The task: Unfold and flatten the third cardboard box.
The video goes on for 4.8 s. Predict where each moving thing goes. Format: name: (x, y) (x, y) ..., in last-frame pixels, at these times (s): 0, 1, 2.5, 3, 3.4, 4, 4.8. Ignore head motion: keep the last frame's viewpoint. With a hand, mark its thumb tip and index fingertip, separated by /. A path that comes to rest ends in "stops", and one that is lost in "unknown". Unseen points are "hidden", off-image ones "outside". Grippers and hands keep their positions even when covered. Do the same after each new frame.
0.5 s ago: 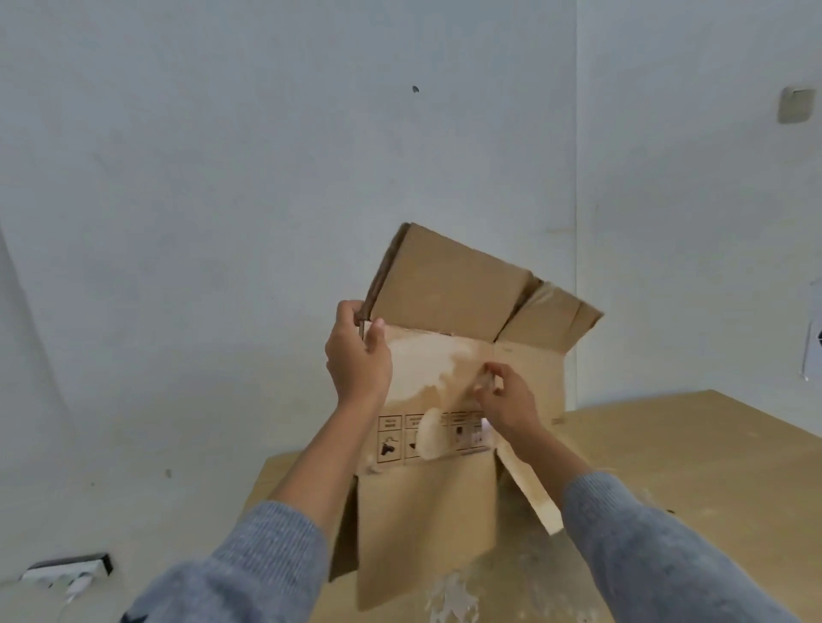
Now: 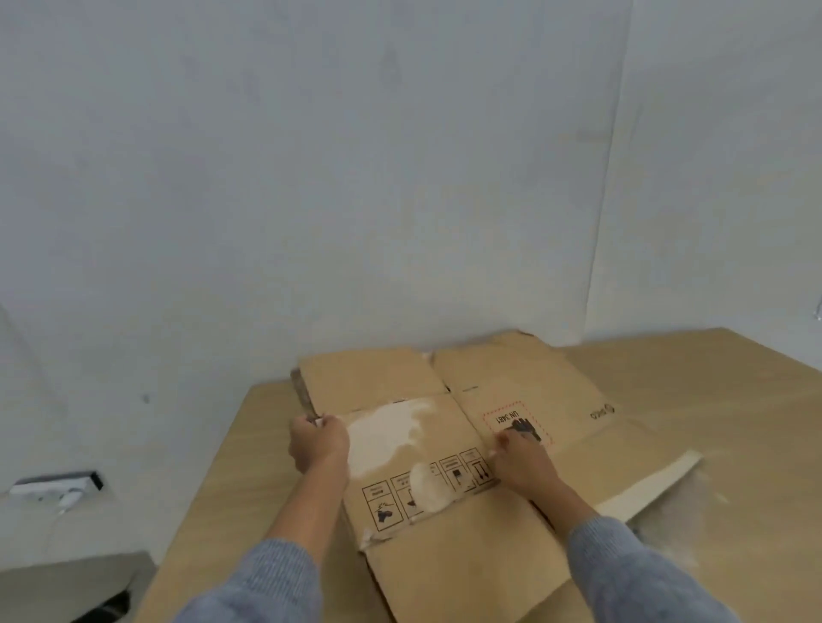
brown cardboard box: (478, 456) (476, 515) (490, 531) (487, 537) (483, 524) (638, 431) outside
left hand: (325, 419)/(318, 421) (414, 465)/(415, 443) (394, 507)/(339, 508) (386, 508)/(348, 501) (352, 483)/(339, 493) (495, 381)/(474, 389) (803, 303)/(782, 309)
right hand: (490, 453)/(494, 449) (512, 509)/(500, 465) (584, 470)/(611, 475) (591, 469)/(608, 471) (602, 453)/(614, 458) (778, 360)/(791, 364) outside

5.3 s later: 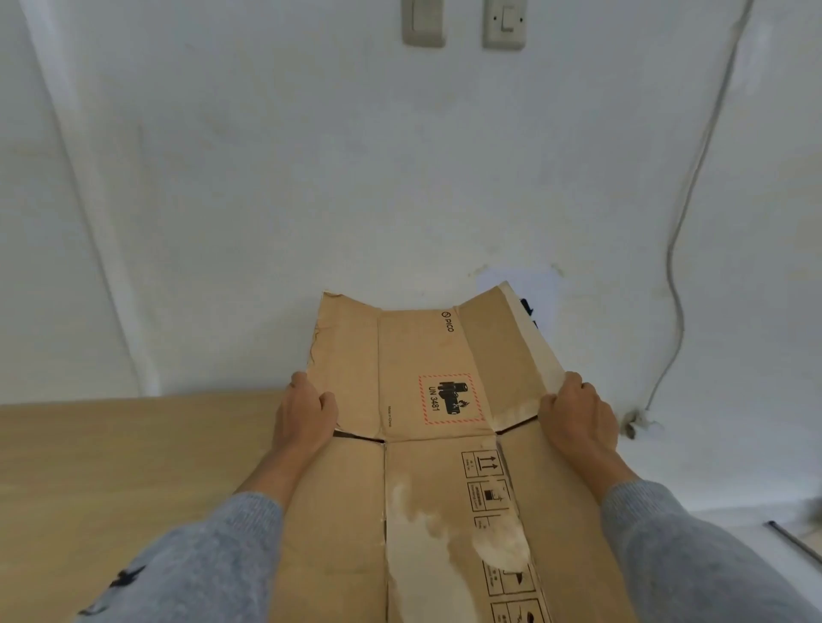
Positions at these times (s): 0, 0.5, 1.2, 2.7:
brown cardboard box: (441, 443) (546, 472) outside outside
left hand: (319, 393)/(309, 389) (443, 432)/(431, 416) (434, 618)/(425, 594) outside
right hand: (558, 391)/(567, 389) (635, 427)/(633, 416) (583, 615)/(583, 596) outside

